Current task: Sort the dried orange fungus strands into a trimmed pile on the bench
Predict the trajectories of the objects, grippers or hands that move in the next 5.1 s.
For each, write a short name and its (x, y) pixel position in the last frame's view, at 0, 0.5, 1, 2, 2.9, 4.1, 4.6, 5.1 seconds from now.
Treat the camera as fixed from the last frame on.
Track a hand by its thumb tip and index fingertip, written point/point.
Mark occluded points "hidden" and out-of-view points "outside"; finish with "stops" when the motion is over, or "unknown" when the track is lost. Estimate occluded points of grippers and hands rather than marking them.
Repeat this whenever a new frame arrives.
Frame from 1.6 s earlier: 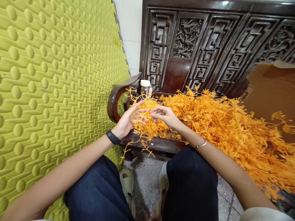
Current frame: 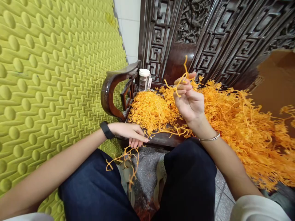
bare orange branching stem: (125, 160) (147, 154) (154, 178) (154, 178) (154, 178) (154, 178) (154, 178) (165, 176)
short bare orange stem: (181, 80) (177, 82) (183, 97) (179, 95) (163, 102) (168, 103) (169, 104) (170, 99)
long bare orange stem: (168, 132) (175, 151) (153, 125) (150, 107) (152, 106) (151, 101) (147, 108) (150, 100)
left hand: (150, 140)/(139, 147) (155, 133)/(159, 125) (145, 104)/(140, 108) (139, 98)/(136, 101) (164, 131)/(158, 116) unknown
right hand: (181, 86)/(180, 79) (182, 83)/(179, 83) (187, 80)/(192, 95) (185, 79)/(181, 91) (156, 103)/(157, 103) (160, 102)/(160, 103) (156, 104)/(157, 105) (160, 100)/(161, 101)

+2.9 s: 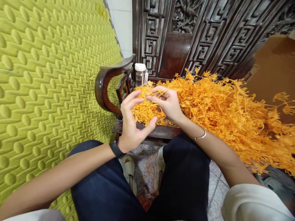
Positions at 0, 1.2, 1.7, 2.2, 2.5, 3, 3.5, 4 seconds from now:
bare orange branching stem: (150, 168) (150, 168) (150, 168) (159, 164) (165, 160) (135, 59) (148, 88) (130, 69)
short bare orange stem: (156, 95) (161, 95) (162, 96) (164, 92) (171, 84) (172, 88) (157, 110) (144, 92)
long bare orange stem: (144, 98) (142, 93) (139, 100) (142, 92) (171, 66) (180, 62) (156, 124) (139, 96)
right hand: (149, 96)/(151, 95) (153, 94)/(154, 95) (150, 97)/(151, 97) (154, 93)/(155, 94) (169, 78)/(169, 81) (169, 78)/(165, 82) (152, 87)/(150, 89) (157, 88)/(139, 90)

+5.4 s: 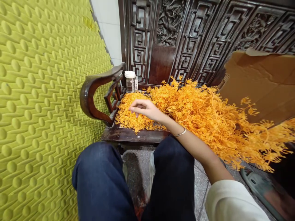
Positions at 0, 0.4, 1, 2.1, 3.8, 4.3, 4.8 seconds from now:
tufted orange sprig: hidden hidden (176, 79) (208, 38) hidden hidden outside
tufted orange sprig: hidden hidden hidden (193, 68) hidden hidden (245, 55)
right hand: (131, 109)/(133, 110) (156, 82)/(155, 82) (179, 72)/(180, 71) (231, 4)/outside unknown

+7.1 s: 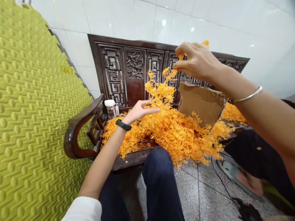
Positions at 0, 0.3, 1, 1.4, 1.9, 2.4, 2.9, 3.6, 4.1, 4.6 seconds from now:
tufted orange sprig: (170, 75) (176, 73) (191, 79) (204, 84) (218, 86) (185, 133) (150, 185) (134, 192) (133, 192) (131, 198)
tufted orange sprig: (158, 98) (157, 99) (142, 134) (135, 145) (120, 145) hidden hidden hidden hidden hidden
large heap of orange sprigs: (180, 135) (180, 135) (180, 135) (180, 135) (180, 135) (180, 135) (180, 135) (181, 128) (181, 130) (181, 131)
left hand: (158, 107)/(155, 109) (161, 110)/(157, 103) (150, 130)/(146, 135) (145, 140)/(139, 151) (120, 134)/(115, 143) (174, 103)/(170, 92) (159, 154)/(160, 159) (141, 182)/(139, 188) (136, 196)/(135, 202) (132, 195)/(136, 193)
right hand: (174, 68)/(176, 72) (186, 58)/(184, 63) (202, 54)/(201, 57) (210, 54)/(215, 62) (247, 59)/(244, 66) (191, 98)/(195, 105) (150, 140)/(141, 131) (152, 123)/(146, 119) unknown

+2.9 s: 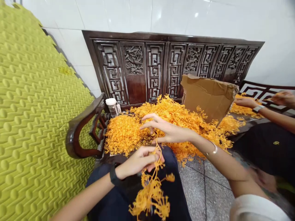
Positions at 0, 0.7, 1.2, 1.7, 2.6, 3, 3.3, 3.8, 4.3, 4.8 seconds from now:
tufted orange sprig: (151, 187) (136, 192) (136, 191) (134, 197) (56, 128) (132, 179) (117, 150) (107, 170) (109, 167) (114, 168)
large heap of orange sprigs: (184, 126) (185, 125) (185, 126) (185, 128) (172, 123) stops
left hand: (161, 154)/(162, 159) (144, 181)/(141, 187) (139, 196)/(138, 201) (135, 194)/(138, 192) (103, 139)/(106, 135) (120, 174)/(130, 166) (108, 160)/(105, 141) (94, 140)/(110, 145) (115, 150)/(114, 156) (122, 158)/(115, 169)
right hand: (151, 139)/(140, 130) (154, 120)/(148, 116) unknown

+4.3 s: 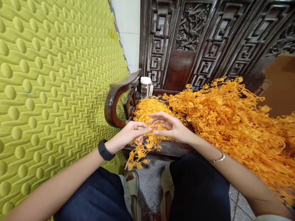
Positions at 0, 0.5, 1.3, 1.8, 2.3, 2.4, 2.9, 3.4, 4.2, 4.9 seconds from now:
tufted orange sprig: (144, 146) (147, 149) (148, 177) (146, 156) (137, 144) (138, 145) (135, 151) (128, 156) (134, 147) (136, 153)
left hand: (154, 129)/(150, 136) (158, 142)/(147, 150) (160, 158)/(153, 172) (157, 143)/(158, 145) (150, 129)/(150, 133) (151, 132)/(149, 137) (151, 133)/(151, 137) (143, 130)/(146, 133) (146, 126)/(149, 125) (149, 134)/(150, 137)
right hand: (156, 135)/(150, 117) (153, 134)/(153, 132) (181, 100)/(185, 102) (168, 109)/(169, 96) (154, 134)/(148, 120) (153, 135)/(147, 126) (160, 124)/(153, 127) (185, 99)/(181, 95) (153, 124)/(148, 121) (153, 132)/(156, 136)

